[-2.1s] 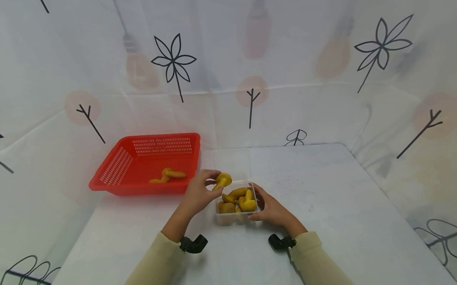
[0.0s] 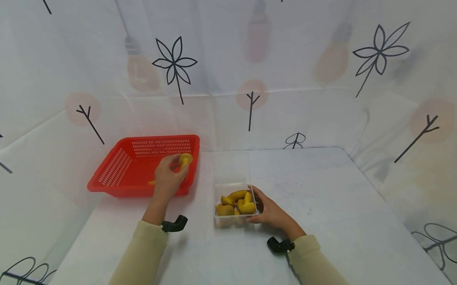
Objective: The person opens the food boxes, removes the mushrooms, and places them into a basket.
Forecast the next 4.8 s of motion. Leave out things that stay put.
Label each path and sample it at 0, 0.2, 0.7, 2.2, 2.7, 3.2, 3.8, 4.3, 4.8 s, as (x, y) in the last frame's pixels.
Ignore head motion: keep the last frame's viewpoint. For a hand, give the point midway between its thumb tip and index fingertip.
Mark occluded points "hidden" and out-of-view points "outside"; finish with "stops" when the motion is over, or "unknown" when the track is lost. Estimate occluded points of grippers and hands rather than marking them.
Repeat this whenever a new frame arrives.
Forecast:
yellow toy mushroom: (186, 161) (185, 161) (183, 163) (185, 173) stops
left hand: (191, 161) (191, 161) (189, 162) (203, 168) (213, 172) (221, 178) (235, 189) (242, 195) (246, 198)

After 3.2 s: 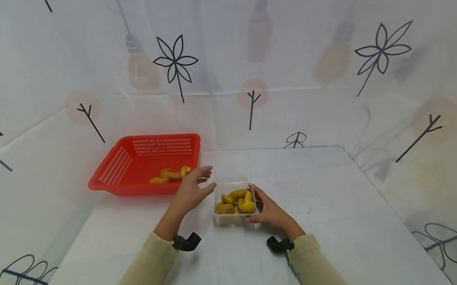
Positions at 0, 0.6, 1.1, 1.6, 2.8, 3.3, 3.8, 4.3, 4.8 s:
yellow toy mushroom: (248, 204) (248, 204) (248, 204) (248, 204) (249, 204) (248, 204) (247, 202) (246, 201) (238, 192)
left hand: (221, 177) (236, 188) (242, 194) (246, 197) (257, 207) (258, 207) (256, 206) (254, 204) (245, 197)

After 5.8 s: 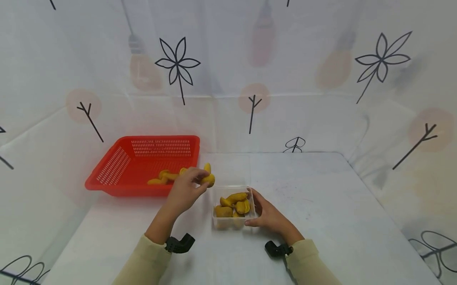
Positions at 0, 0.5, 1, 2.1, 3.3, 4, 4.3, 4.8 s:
yellow toy mushroom: (208, 177) (195, 171) (186, 169) (178, 174) (180, 178) stops
left hand: (215, 181) (203, 176) (193, 173) (184, 175) (185, 175) (195, 178) (200, 179) (211, 185)

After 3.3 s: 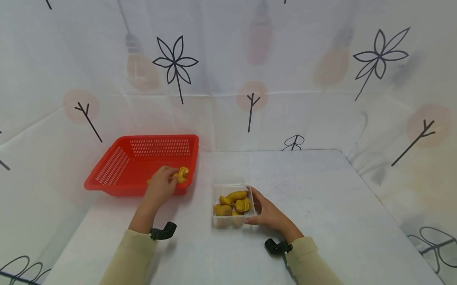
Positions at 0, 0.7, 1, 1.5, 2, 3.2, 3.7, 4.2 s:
left hand: (184, 175) (194, 177) (199, 178) (210, 183) (223, 191) (244, 202) (248, 206) (249, 210)

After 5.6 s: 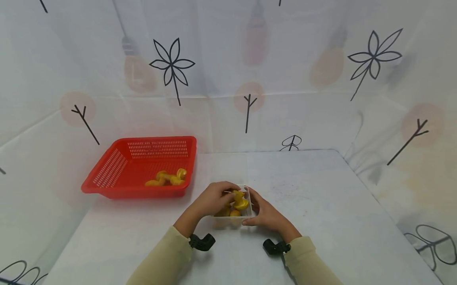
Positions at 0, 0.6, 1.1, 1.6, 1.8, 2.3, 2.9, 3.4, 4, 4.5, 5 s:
yellow toy mushroom: (239, 201) (232, 194) (228, 191) (216, 182) (208, 177) (193, 168) (179, 164) (173, 165) (171, 169) (171, 171) (170, 173)
left hand: (245, 194) (238, 189) (228, 183) (215, 175) (207, 170) (191, 163) (178, 160) (174, 162) (172, 166) (175, 170) (176, 176)

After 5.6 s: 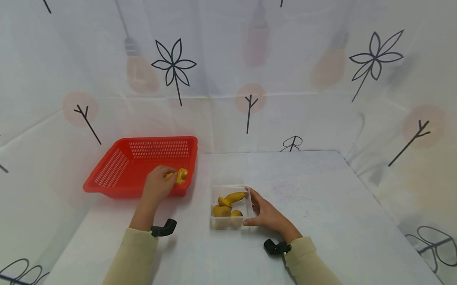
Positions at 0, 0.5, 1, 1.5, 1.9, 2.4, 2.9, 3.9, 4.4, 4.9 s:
left hand: (182, 174) (192, 175) (205, 181) (217, 187) (225, 191) (232, 198) (235, 203) (236, 209) stops

